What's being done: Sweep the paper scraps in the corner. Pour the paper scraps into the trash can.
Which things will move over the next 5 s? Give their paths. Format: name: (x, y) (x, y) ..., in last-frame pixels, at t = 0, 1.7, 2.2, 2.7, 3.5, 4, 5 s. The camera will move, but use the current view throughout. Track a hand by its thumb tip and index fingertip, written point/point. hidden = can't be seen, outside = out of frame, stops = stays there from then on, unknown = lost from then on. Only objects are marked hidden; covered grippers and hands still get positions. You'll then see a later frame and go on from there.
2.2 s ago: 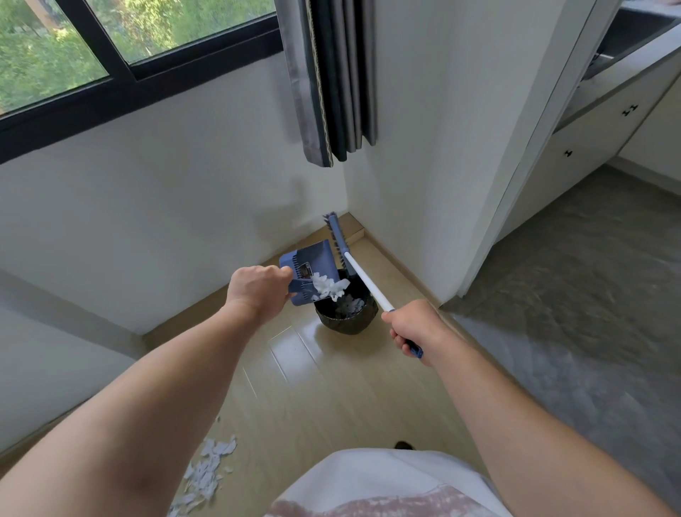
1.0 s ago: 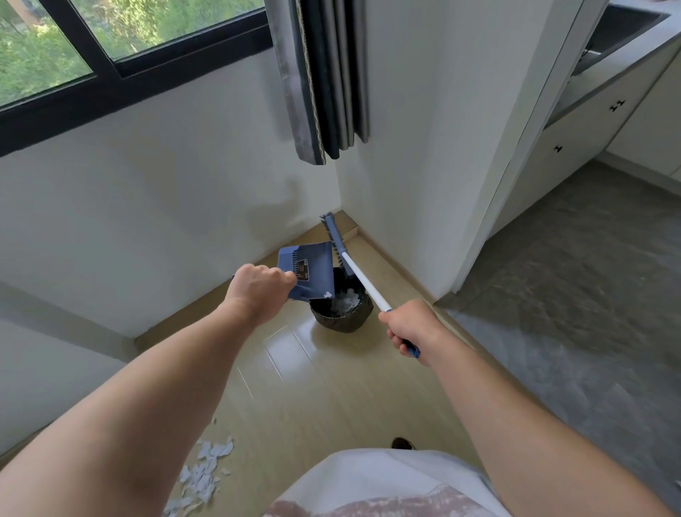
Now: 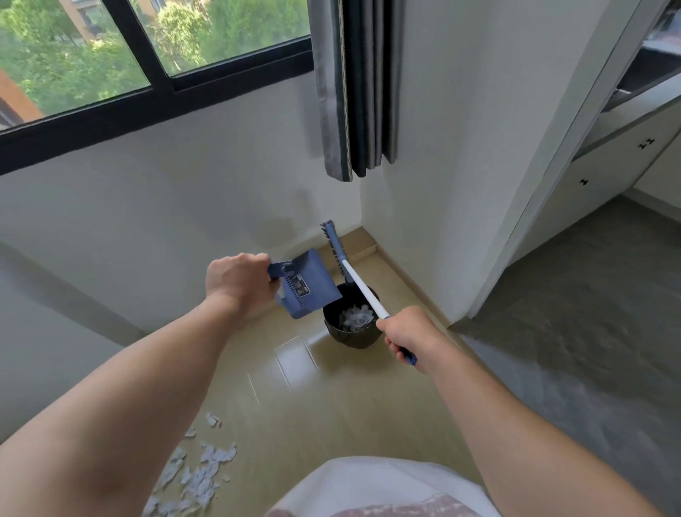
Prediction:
blue long-handled dustpan: (305, 285) outside outside outside outside outside outside
blue and white broom: (353, 275) (108, 410) (53, 511) outside outside outside outside
bunch of white paper scraps: hidden (64, 470) outside outside outside outside outside
left hand: (275, 272)/(261, 276) outside outside outside outside outside outside
right hand: (382, 326)/(383, 333) (132, 428)/(121, 424) (102, 516)/outside outside outside outside outside

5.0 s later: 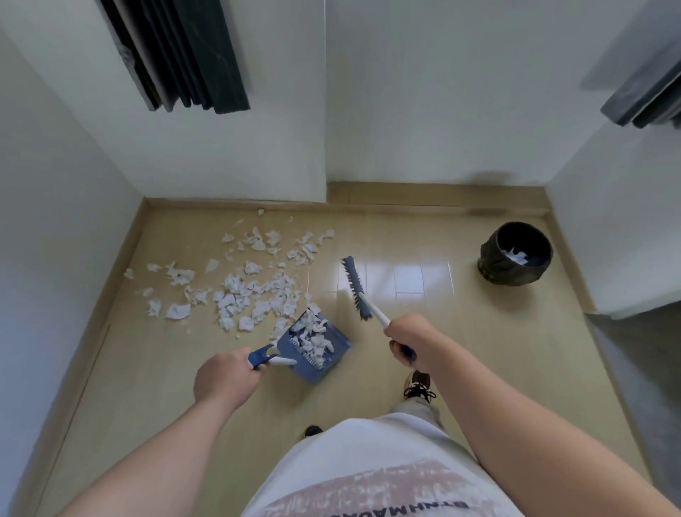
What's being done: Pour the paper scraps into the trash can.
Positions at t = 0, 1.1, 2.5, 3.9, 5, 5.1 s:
blue long-handled dustpan: (312, 346) (548, 210) (630, 166) (624, 153) (630, 156) (630, 157)
blue and white broom: (367, 302) (621, 185) outside outside stops
bunch of white paper scraps: (312, 338) (536, 207) (638, 164) (633, 159) (639, 162) (639, 161)
left hand: (267, 358)/(248, 372) (523, 173)/(502, 167) (624, 131)/(615, 118) (620, 129)/(607, 119) (616, 138)/(608, 130) (618, 140)/(611, 130)
right hand: (393, 336)/(388, 338) (606, 238)/(599, 239) (672, 225)/(666, 230) (661, 223)/(654, 227) stops

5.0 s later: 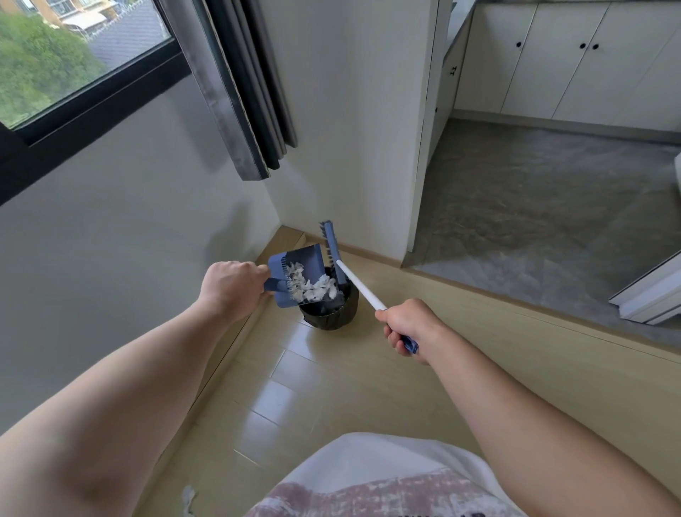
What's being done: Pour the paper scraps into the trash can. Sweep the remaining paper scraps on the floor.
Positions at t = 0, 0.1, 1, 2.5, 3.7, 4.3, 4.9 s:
blue long-handled dustpan: (298, 276) (299, 277) (298, 276) (297, 277) (301, 267) (289, 319) outside
blue and white broom: (350, 275) (349, 274) (353, 276) (355, 278) (355, 269) (330, 291) (287, 465)
bunch of white paper scraps: (310, 286) (309, 287) (302, 285) (309, 295) (332, 298) stops
left hand: (271, 279)/(258, 275) (275, 279)/(260, 274) (276, 278)/(266, 275) (277, 277)/(270, 273) (270, 267)/(266, 266) (244, 301)/(228, 312) outside
right hand: (380, 319)/(379, 325) (380, 319)/(379, 324) (385, 321)/(386, 328) (387, 326)/(387, 334) (386, 316)/(386, 323) (377, 333)/(379, 340) (354, 466)/(353, 470)

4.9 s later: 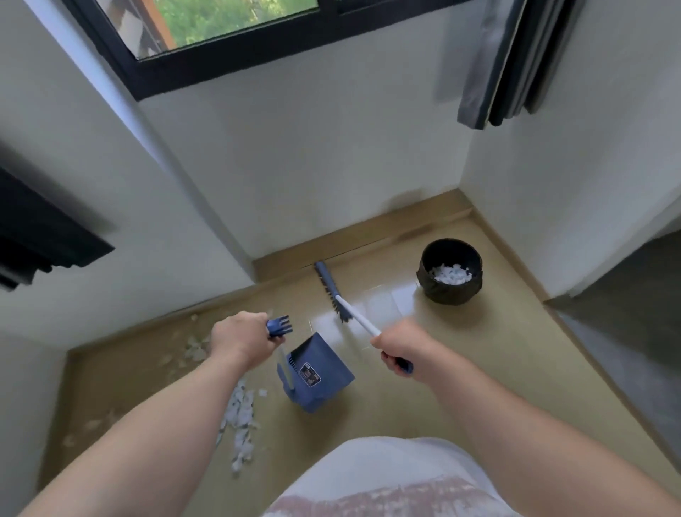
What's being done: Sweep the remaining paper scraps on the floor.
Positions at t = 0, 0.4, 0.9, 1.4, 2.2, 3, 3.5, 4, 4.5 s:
blue long-handled dustpan: (315, 373) (231, 498) outside outside outside outside outside outside outside
blue and white broom: (347, 307) (252, 378) (181, 458) (146, 462) (143, 469) (156, 497) outside outside outside
bunch of white paper scraps: hidden hidden (165, 467) (165, 467) (159, 485) outside outside outside outside
left hand: (285, 331)/(265, 333) (195, 461)/(170, 473) outside outside outside outside outside outside outside
right hand: (384, 349)/(382, 348) (293, 409)/(287, 413) (218, 493)/(220, 495) (177, 489)/(169, 489) (198, 465)/(210, 452) (212, 507)/(210, 516) outside outside outside

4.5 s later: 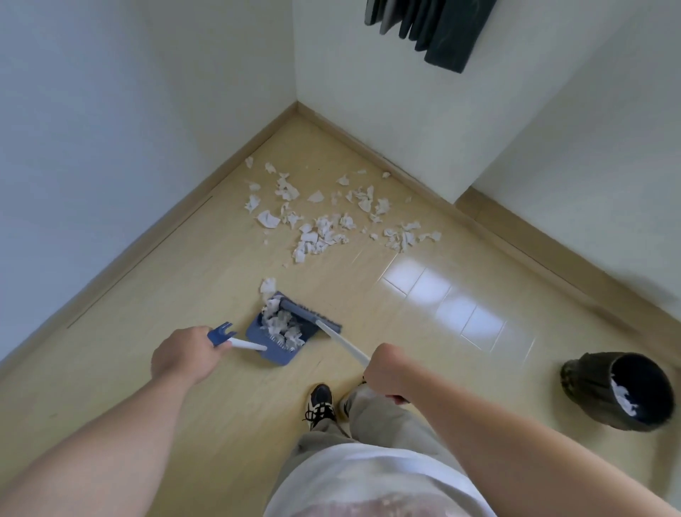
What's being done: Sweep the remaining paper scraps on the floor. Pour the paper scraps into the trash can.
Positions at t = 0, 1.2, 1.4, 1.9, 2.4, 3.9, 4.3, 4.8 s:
blue long-handled dustpan: (279, 332) (593, 366) outside outside outside outside outside outside
blue and white broom: (329, 330) outside outside outside outside outside outside outside
bunch of white paper scraps: (281, 325) (535, 328) (629, 371) outside outside outside outside outside
left hand: (227, 337)/(213, 350) (538, 336)/(519, 330) (660, 370)/(646, 366) outside outside outside outside outside
right hand: (378, 376)/(382, 382) outside outside outside outside outside outside outside

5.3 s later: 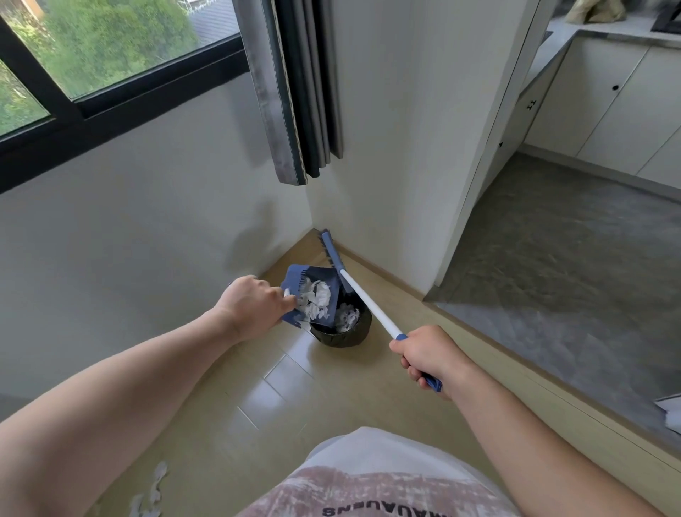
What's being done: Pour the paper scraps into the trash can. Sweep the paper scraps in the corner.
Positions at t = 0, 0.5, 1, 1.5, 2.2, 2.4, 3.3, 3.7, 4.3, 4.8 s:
blue long-handled dustpan: (310, 295) (316, 284) (317, 281) (316, 285) (322, 280) (322, 276) (317, 277) (316, 271) (268, 375) outside
blue and white broom: (356, 288) (367, 279) (365, 278) (366, 278) (370, 276) (370, 276) (373, 277) (366, 272) (294, 323) outside
bunch of white paper scraps: (314, 298) (321, 292) (329, 290) (329, 299) (332, 299) (336, 298) (341, 317) stops
left hand: (279, 306)/(283, 299) (287, 293)/(290, 285) (282, 296)/(288, 285) (267, 320)/(275, 305) (266, 303)/(279, 292) (263, 302)/(276, 292) (281, 282)/(289, 283) (272, 271)/(263, 266) (206, 362)/(189, 369) outside
right hand: (395, 346)/(396, 353) (402, 337)/(403, 346) (401, 337)/(401, 345) (401, 336)/(399, 344) (401, 335)/(400, 343) (401, 336)/(401, 343) (404, 339)/(403, 345) (402, 334)/(400, 340) (354, 377)/(362, 380) outside

